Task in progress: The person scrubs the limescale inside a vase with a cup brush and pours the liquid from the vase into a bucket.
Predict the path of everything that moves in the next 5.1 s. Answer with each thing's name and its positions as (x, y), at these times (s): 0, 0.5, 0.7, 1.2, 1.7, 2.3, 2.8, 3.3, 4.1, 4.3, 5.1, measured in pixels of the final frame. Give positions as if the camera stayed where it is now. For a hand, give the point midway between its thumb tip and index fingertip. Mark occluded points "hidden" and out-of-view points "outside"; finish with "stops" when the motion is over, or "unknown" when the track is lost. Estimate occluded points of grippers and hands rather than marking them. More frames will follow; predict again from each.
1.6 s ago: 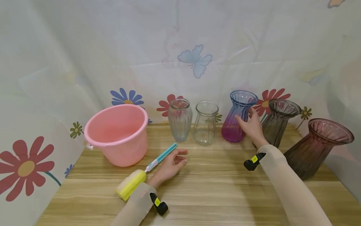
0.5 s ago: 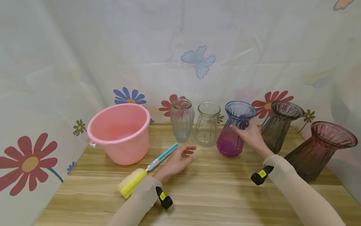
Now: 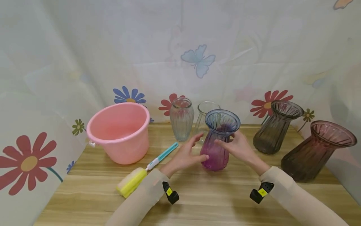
blue and purple glass vase: (218, 141) (202, 153) (198, 153) (197, 153) (196, 154) (196, 153) (196, 153) (196, 154) (196, 153) (196, 153) hidden
cup brush with yellow sponge and teal handle: (147, 169) (147, 169) (147, 169) (147, 169) (151, 167) (151, 167) (154, 157) (150, 151) (137, 120) (134, 111) hidden
left hand: (208, 144) (203, 150) (199, 151) (190, 152) (178, 147) (179, 144) (182, 124) (167, 111) (99, 107) (93, 104) unknown
right hand: (219, 132) (203, 144) (200, 145) (200, 147) (201, 154) stops

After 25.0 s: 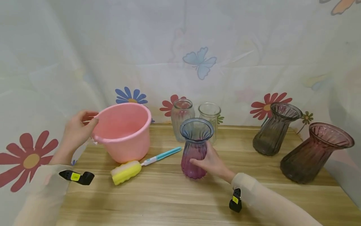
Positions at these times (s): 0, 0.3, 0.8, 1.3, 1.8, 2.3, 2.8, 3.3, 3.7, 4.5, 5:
blue and purple glass vase: (195, 149) (190, 144) (183, 127) (179, 116) (166, 98) (167, 97) (169, 101) (168, 128) (183, 143) (199, 148) (216, 147)
left hand: (103, 115) (94, 119) (98, 123) (98, 124) (98, 123) (98, 123) (111, 109) (170, 129) (184, 142) (200, 145) (199, 148)
right hand: (197, 147) (193, 142) (185, 129) (176, 115) (163, 104) (163, 104) (171, 103) (174, 131) (185, 142) (202, 145) (219, 144)

